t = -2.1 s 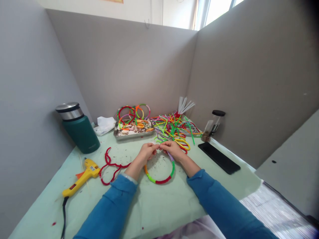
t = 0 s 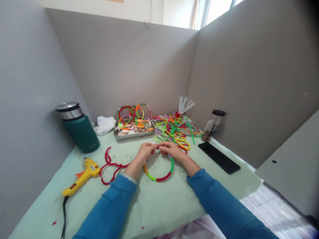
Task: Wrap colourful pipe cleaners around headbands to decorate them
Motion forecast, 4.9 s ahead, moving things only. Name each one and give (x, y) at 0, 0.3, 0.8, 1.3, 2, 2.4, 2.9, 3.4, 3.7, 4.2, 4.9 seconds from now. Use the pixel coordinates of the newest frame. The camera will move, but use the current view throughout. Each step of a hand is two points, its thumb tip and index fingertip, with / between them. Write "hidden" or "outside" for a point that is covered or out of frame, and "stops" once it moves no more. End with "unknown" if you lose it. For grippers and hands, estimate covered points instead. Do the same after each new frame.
multicoloured wrapped headband: (159, 180) (159, 180) (159, 181) (160, 180) (155, 171) (149, 149) (151, 141) (148, 145) (148, 147) stops
red pipe cleaner: (111, 163) (111, 163) (111, 163) (111, 163) (111, 163) (111, 163) (111, 163) (111, 163) (122, 166) (142, 134) (132, 141)
red pipe cleaner: (106, 183) (106, 183) (106, 183) (106, 183) (106, 183) (106, 183) (106, 183) (106, 183) (108, 183) (132, 128) (117, 135)
left hand: (159, 144)/(155, 149) (160, 144)/(156, 149) (159, 146)/(156, 148) (158, 143)/(158, 147) (153, 140)/(155, 147) (150, 140)/(151, 141) (151, 138)/(153, 141) (139, 141)/(139, 141) (117, 166)/(115, 164) (134, 130)/(133, 133) (115, 139)/(114, 140)
right hand: (160, 148)/(157, 147) (159, 147)/(158, 148) (158, 146)/(160, 148) (160, 144)/(162, 147) (161, 144)/(159, 145) (168, 137)/(166, 142) (167, 140)/(165, 143) (162, 143)/(161, 145) (162, 143)/(162, 142) (151, 144)/(148, 144) (143, 136)/(143, 136)

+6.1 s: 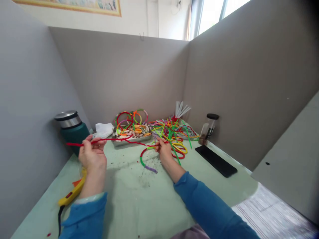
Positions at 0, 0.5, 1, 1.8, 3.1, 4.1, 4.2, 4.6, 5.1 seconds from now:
red pipe cleaner: (141, 143) (149, 140) (145, 151) (149, 148) (150, 139) (150, 145) (150, 146) (151, 147) (153, 151)
red pipe cleaner: (96, 141) (64, 143) (138, 156) (131, 152) stops
left hand: (87, 141)/(93, 137) (57, 141)/(73, 131) (143, 140)/(146, 137) (149, 148)/(150, 149) (143, 145)/(145, 145) (149, 146)/(150, 146) (150, 146)/(151, 146) (152, 149)/(152, 149) (156, 155)/(155, 159)
right hand: (160, 140)/(159, 140) (159, 139)/(157, 138) (148, 156)/(140, 154) (153, 144)/(155, 149) (155, 142)/(152, 142) (150, 147)/(151, 151) (150, 147)/(152, 152) (154, 143)/(154, 148) (154, 144)/(154, 148)

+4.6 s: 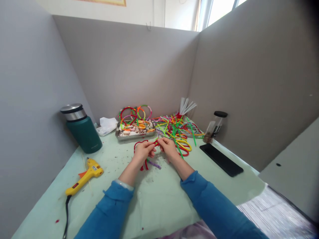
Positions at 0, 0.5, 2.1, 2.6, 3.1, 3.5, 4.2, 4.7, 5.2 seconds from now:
red pipe cleaner: (155, 143) (157, 147) (148, 142) (149, 142) (153, 148) (153, 147) (154, 147) (154, 148) (159, 140)
left hand: (156, 145)/(156, 145) (161, 151)/(159, 155) (151, 142)/(153, 143) (152, 140)/(152, 143) (158, 149)/(155, 154) (156, 146)/(156, 149) (156, 145)/(158, 149) (156, 147)/(159, 152) (152, 145)/(154, 148)
right hand: (159, 139)/(158, 143) (158, 140)/(158, 143) (152, 148)/(149, 148) (155, 143)/(154, 146) (156, 142)/(155, 145) (159, 139)/(159, 142) (156, 142)/(156, 144) (156, 144)/(156, 147) (162, 138)/(164, 141)

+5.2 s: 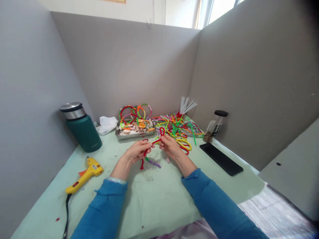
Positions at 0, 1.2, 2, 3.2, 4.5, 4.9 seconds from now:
red pipe cleaner: (159, 139) (152, 141) (155, 139) (153, 141) (149, 149) (154, 140)
left hand: (152, 144)/(154, 148) (151, 138)/(149, 138) (153, 144)/(152, 143) (155, 148)/(156, 149) (152, 139)/(151, 142) (153, 145)/(153, 145)
right hand: (162, 137)/(163, 140) (153, 144)/(152, 145) (155, 142)/(156, 145) (155, 144)/(154, 144) (151, 148)/(154, 152) (154, 142)/(157, 147)

